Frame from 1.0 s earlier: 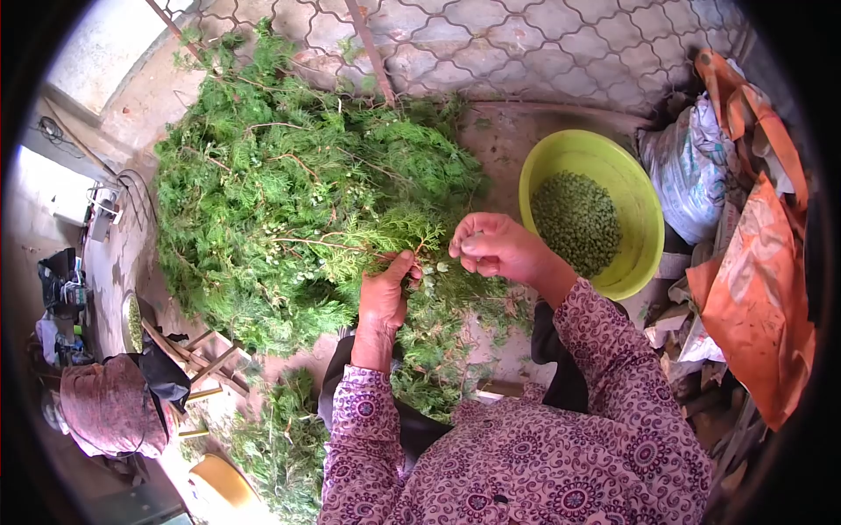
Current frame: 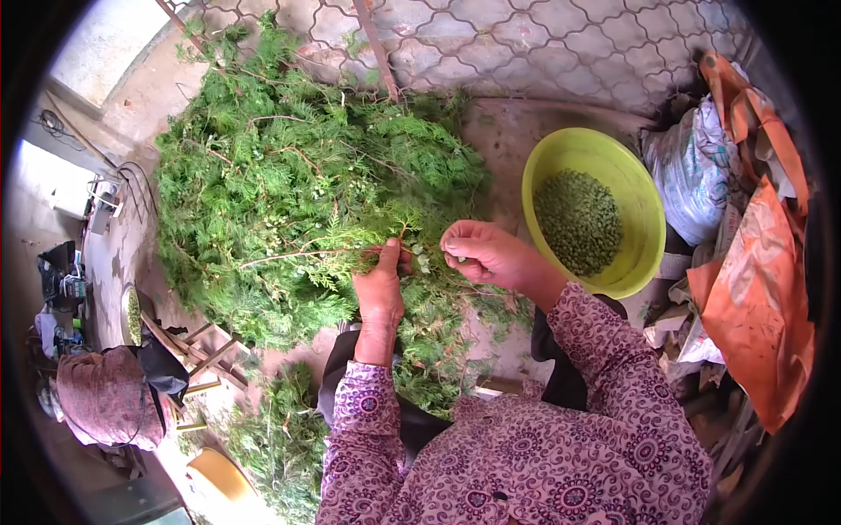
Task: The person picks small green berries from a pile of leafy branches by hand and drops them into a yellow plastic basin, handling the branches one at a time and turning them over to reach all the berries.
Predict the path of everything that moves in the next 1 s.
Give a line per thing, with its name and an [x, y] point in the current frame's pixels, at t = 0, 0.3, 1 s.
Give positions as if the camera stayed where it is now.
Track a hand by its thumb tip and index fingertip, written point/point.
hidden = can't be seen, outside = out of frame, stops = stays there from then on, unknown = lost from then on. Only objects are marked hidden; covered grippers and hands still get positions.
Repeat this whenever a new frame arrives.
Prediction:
right hand: [451, 245]/[449, 248] [427, 268]/[431, 245] [425, 267]/[424, 251]

